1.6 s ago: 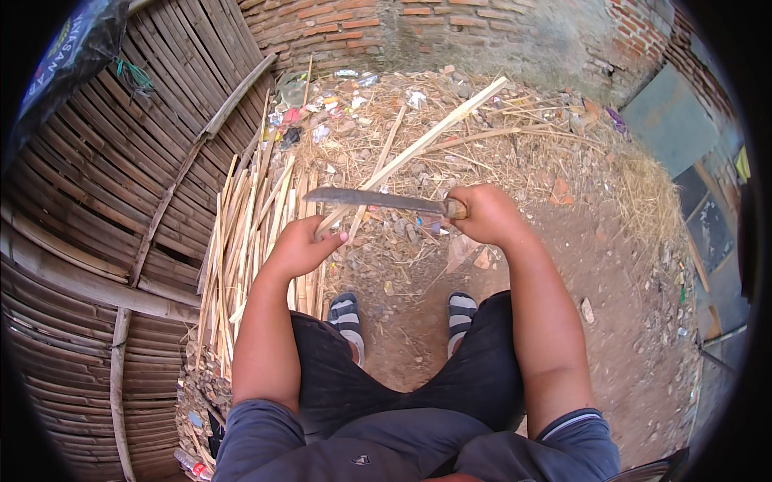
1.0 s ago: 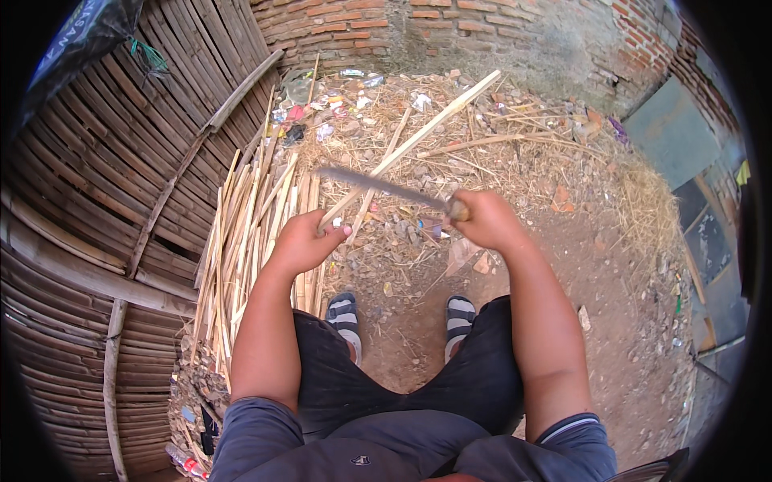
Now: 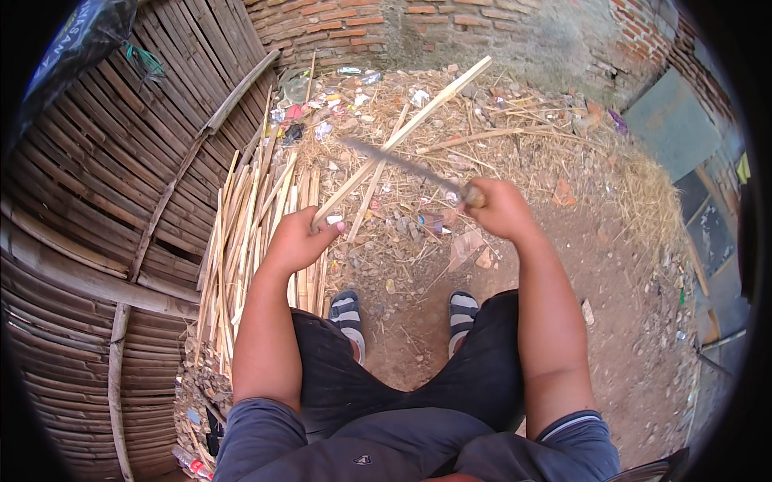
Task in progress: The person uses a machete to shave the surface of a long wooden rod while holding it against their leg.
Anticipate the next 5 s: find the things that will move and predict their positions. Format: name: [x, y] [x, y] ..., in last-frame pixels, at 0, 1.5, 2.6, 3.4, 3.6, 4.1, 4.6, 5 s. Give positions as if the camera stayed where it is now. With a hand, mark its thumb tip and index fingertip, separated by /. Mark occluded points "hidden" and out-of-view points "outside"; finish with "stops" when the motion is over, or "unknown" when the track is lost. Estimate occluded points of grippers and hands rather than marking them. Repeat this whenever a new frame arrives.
machete with wooden handle: [415, 170] [425, 164] [433, 153] [411, 175] [390, 210] [418, 170] [476, 124] [383, 188]
long pale wooden rod: [402, 134] [401, 136] [407, 143] [407, 147] [412, 151] [410, 146] [419, 148] [419, 142]
right hand: [462, 211]/[467, 197] [476, 203]/[477, 194] [472, 200]/[477, 188] [459, 212]/[464, 200] [449, 223]/[452, 210] [468, 202]/[472, 192] [493, 177]/[501, 171] [455, 201]/[451, 187]

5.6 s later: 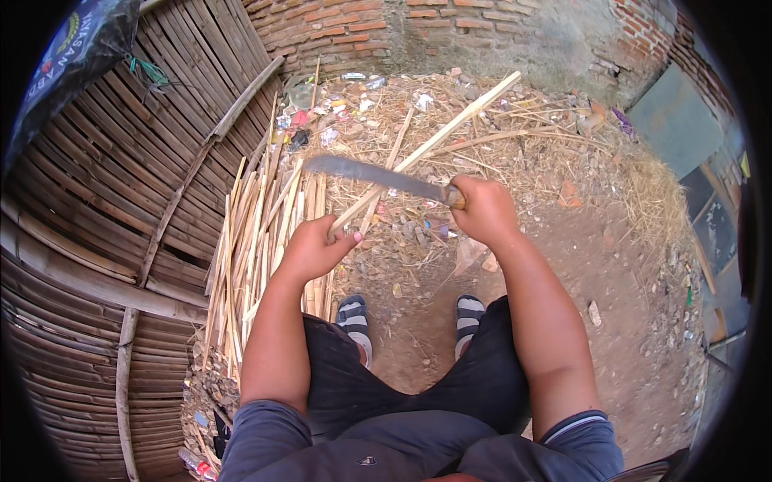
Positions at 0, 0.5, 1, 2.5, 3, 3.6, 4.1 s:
machete with wooden handle: [391, 180] [458, 138] [450, 140] [395, 196] [445, 147] [474, 141] [383, 213]
right hand: [459, 199]/[459, 189] [485, 189]/[491, 180] [484, 189]/[488, 181] [456, 210]/[456, 199] [475, 197]/[481, 186] [488, 190]/[494, 182] [446, 225]/[444, 213]

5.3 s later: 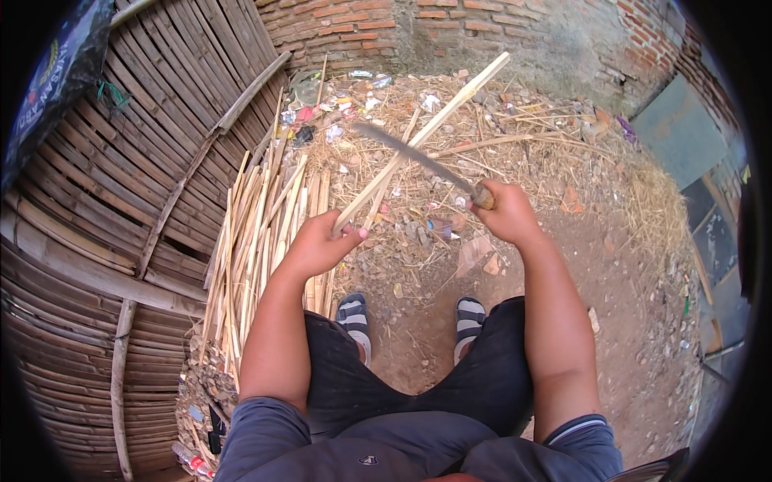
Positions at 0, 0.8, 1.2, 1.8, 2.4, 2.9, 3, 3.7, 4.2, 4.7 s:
machete with wooden handle: [429, 164] [417, 176] [439, 158] [401, 184] [424, 149] [483, 118] [517, 114] [552, 115] [397, 232] [390, 254]
long pale wooden rod: [421, 137] [426, 144] [428, 148] [435, 147] [463, 185] [476, 190] [480, 187] [477, 176] [466, 157] [436, 177]
left hand: [365, 235]/[347, 235] [369, 239]/[348, 239] [369, 241]/[349, 240] [372, 241]/[352, 240] [386, 260]/[368, 251] [376, 256]/[361, 242] [367, 256]/[351, 244] [354, 243]/[335, 245] [409, 295]/[392, 296] [391, 328]/[370, 323]
right hand: [472, 208]/[477, 197] [469, 214]/[472, 200] [476, 206]/[480, 195] [452, 218]/[459, 202] [438, 219]/[441, 210] [465, 184]/[468, 183] [489, 174]/[492, 174] [530, 159]/[541, 150] [469, 238]/[464, 224] [464, 253]/[457, 242]

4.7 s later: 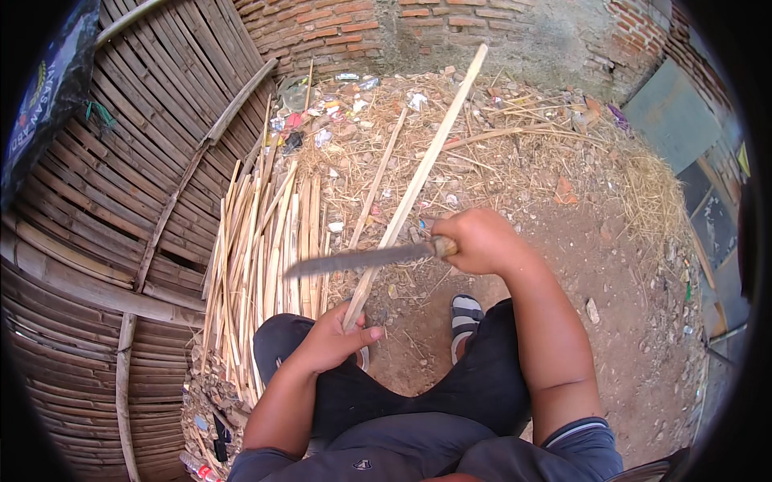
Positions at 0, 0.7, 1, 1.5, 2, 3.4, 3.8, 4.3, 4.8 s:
machete with wooden handle: [378, 257] [369, 266] [404, 184] [412, 179] [383, 225] [384, 207] [367, 234] [357, 264] [360, 274]
long pale wooden rod: [420, 177] [401, 170] [404, 168] [418, 169] [414, 157] [386, 161] [388, 162] [390, 165] [394, 167]
right hand: [452, 252]/[445, 241] [439, 253]/[436, 243] [457, 214]/[463, 204] [462, 219]/[469, 207] [447, 235]/[445, 223] [444, 230]/[446, 219] [433, 245]/[430, 235] [431, 257]/[422, 245] [431, 255]/[427, 246]

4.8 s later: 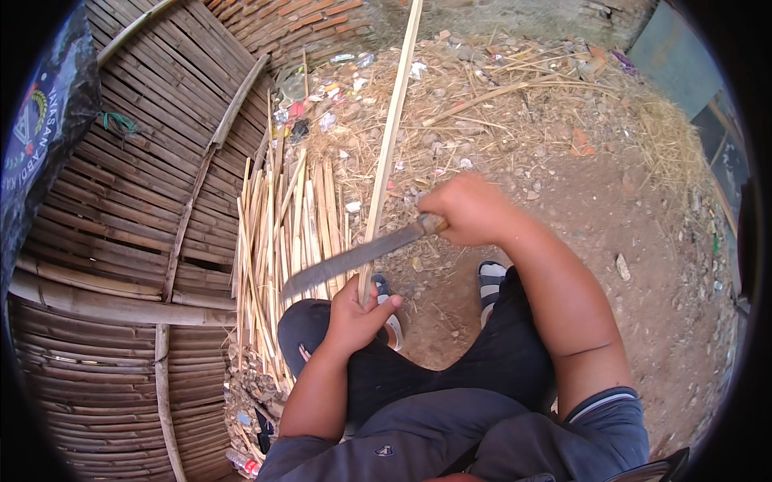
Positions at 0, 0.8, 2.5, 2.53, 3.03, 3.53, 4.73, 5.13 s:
machete with wooden handle: [370, 251] [390, 166] [371, 242] [371, 235] [373, 236] [401, 143] [403, 143] [371, 243]
long pale wooden rod: [390, 137] [391, 139] [371, 138] [371, 138] [374, 136] [383, 138] [391, 135] [377, 140]
right hand: [441, 222]/[436, 213] [464, 188]/[456, 176] [447, 216]/[438, 206] [447, 213]/[439, 203] [447, 218]/[441, 208] [464, 176]/[467, 164] [461, 180]/[464, 168] [439, 222]/[435, 208]

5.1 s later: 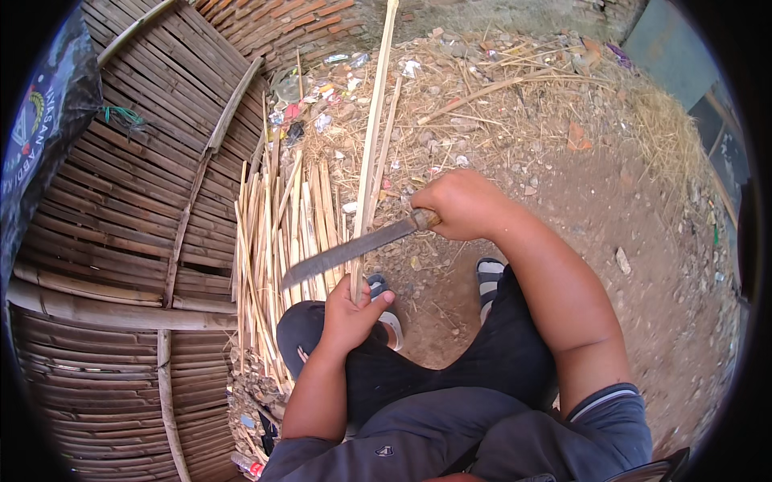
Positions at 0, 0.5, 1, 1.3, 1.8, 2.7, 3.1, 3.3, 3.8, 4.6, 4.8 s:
machete with wooden handle: [367, 243] [386, 166] [407, 130] [375, 195] [417, 122] [374, 198] [410, 127] [391, 163] [412, 131] [408, 137] [376, 206]
long pale wooden rod: [370, 140] [381, 141] [390, 140] [377, 140] [391, 137] [373, 142] [393, 137] [388, 140] [396, 138] [391, 140] [376, 142]
right hand: [435, 221]/[431, 207] [452, 185]/[452, 172] [462, 169]/[466, 158] [448, 199]/[443, 187] [465, 164]/[470, 151] [442, 206]/[436, 194] [459, 171]/[469, 158] [452, 188]/[453, 174] [462, 171]/[469, 157] [459, 183]/[463, 164] [438, 220]/[439, 200]

